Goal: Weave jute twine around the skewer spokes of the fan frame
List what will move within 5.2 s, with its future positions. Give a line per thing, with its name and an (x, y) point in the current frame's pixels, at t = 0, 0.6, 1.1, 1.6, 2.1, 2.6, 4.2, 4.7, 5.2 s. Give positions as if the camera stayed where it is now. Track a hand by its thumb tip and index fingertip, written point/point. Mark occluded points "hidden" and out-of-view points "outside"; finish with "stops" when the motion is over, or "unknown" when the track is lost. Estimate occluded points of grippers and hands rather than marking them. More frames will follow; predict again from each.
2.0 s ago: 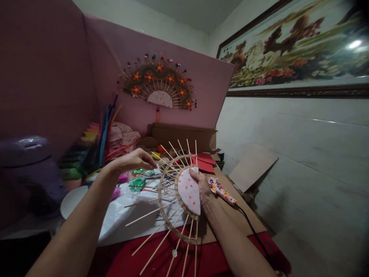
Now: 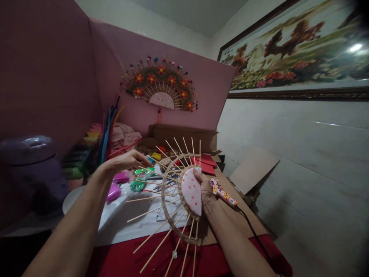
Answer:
skewer fan frame with pink dotted half-circle base: (184, 194) (184, 194) (184, 194) (184, 194) (186, 193) (187, 191) hidden hidden (190, 187)
jute twine strand: (155, 169) (155, 164) (162, 171) (163, 173) (163, 170) (159, 163) (164, 166) (162, 167) (163, 171)
left hand: (146, 169)/(152, 168) (148, 167)/(151, 165) (157, 173)/(161, 174) (159, 177)/(164, 178) (158, 174)/(162, 174) (158, 165)/(156, 168) (164, 167)/(153, 177) (159, 171)/(159, 173) (158, 174)/(160, 176)

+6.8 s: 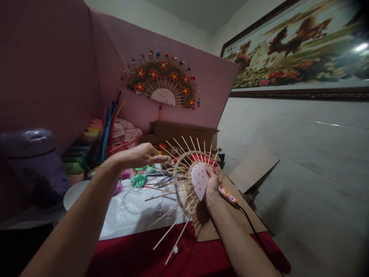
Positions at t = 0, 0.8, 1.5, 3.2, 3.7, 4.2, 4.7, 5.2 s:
skewer fan frame with pink dotted half-circle base: hidden (196, 177) (195, 177) hidden (198, 173) (198, 173) (198, 171) (200, 170)
jute twine strand: (167, 162) (162, 164) (173, 184) (173, 182) (172, 178) (175, 178) stops
left hand: (168, 160)/(151, 167) (157, 169)/(160, 167) (171, 185)/(171, 184) (172, 184)/(173, 185) (172, 180)/(172, 183) (174, 180)/(172, 183) (177, 183)/(174, 185) (179, 184)/(174, 183)

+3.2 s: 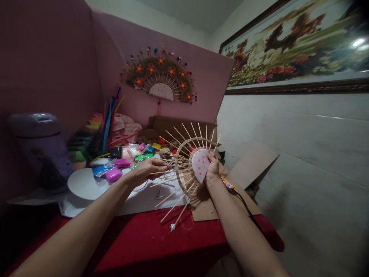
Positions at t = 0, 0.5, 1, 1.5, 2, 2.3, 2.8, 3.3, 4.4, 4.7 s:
left hand: (169, 169)/(170, 170) (169, 165)/(169, 168) (171, 165)/(169, 169) (174, 169)/(172, 172) (176, 168)/(171, 169) (172, 163)/(165, 174) (161, 152)/(171, 161) (173, 172)/(175, 171) stops

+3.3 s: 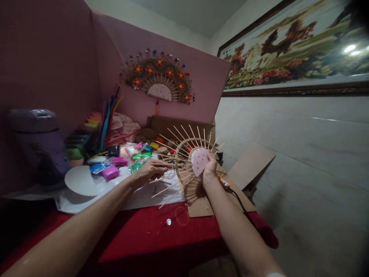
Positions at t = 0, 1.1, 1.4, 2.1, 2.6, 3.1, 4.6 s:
jute twine strand: (172, 167) (172, 169) (171, 168) (172, 168) (176, 171) (174, 167) (175, 174)
left hand: (169, 169)/(172, 168) (169, 170)/(173, 170) (168, 168)/(171, 170) (171, 169)/(167, 174) (173, 174)/(171, 177) (175, 170)/(169, 173) (176, 175)/(177, 178)
right hand: (206, 151)/(204, 151) (209, 152)/(205, 152) (210, 152)/(207, 153) (212, 152)/(211, 154) (211, 151)/(208, 154) (215, 152)/(212, 152) (215, 152)/(209, 151)

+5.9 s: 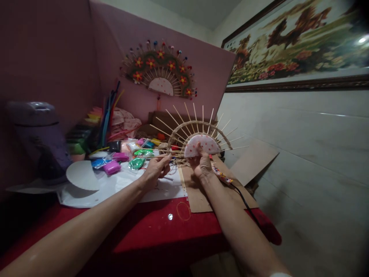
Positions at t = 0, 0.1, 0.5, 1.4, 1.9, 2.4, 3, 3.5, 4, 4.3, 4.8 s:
skewer fan frame with pink dotted half-circle base: (201, 139) (201, 139) (202, 140) (205, 142) (207, 143) (208, 143) (206, 143) (205, 143) (205, 143) (204, 143) (198, 142)
jute twine strand: (172, 158) (172, 158) (171, 157) (163, 152) (158, 145) (165, 152) (172, 160) (173, 160) (173, 159) (174, 160) (168, 156)
left hand: (173, 154)/(170, 163) (173, 154)/(169, 164) (173, 153)/(174, 158) (161, 149)/(157, 157) (152, 141)/(149, 152) unknown
right hand: (198, 142)/(197, 143) (197, 142)/(196, 143) (199, 142)/(198, 143) (205, 143)/(203, 145) (204, 145)/(204, 146) (204, 143)/(204, 146) (204, 144)/(204, 146) (204, 143)/(204, 146) (203, 142)/(203, 146) (204, 141)/(203, 146) (198, 143)/(197, 144)

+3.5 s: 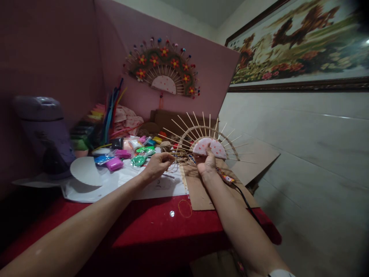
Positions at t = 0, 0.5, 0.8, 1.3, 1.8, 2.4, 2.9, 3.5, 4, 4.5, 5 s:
skewer fan frame with pink dotted half-circle base: (208, 142) (207, 142) (206, 142) (200, 140) stops
jute twine strand: (175, 158) (176, 157) (176, 158) (171, 154) (165, 149) (164, 147) (161, 141) (160, 140) (171, 153) stops
left hand: (174, 161)/(175, 162) (175, 161)/(178, 160) (174, 161)/(177, 160) (171, 155)/(173, 154) (164, 147)/(162, 156) (160, 147)/(161, 150) (152, 142)/(153, 140) (152, 139)/(154, 138) (172, 154)/(172, 155) (172, 157)/(173, 158) unknown
right hand: (206, 142)/(206, 144) (206, 141)/(205, 144) (207, 140)/(205, 145) (201, 141)/(199, 142) (201, 142)/(199, 143) (203, 142)/(201, 144) (204, 142)/(202, 144) (201, 144)/(202, 145) (204, 141)/(202, 143) stops

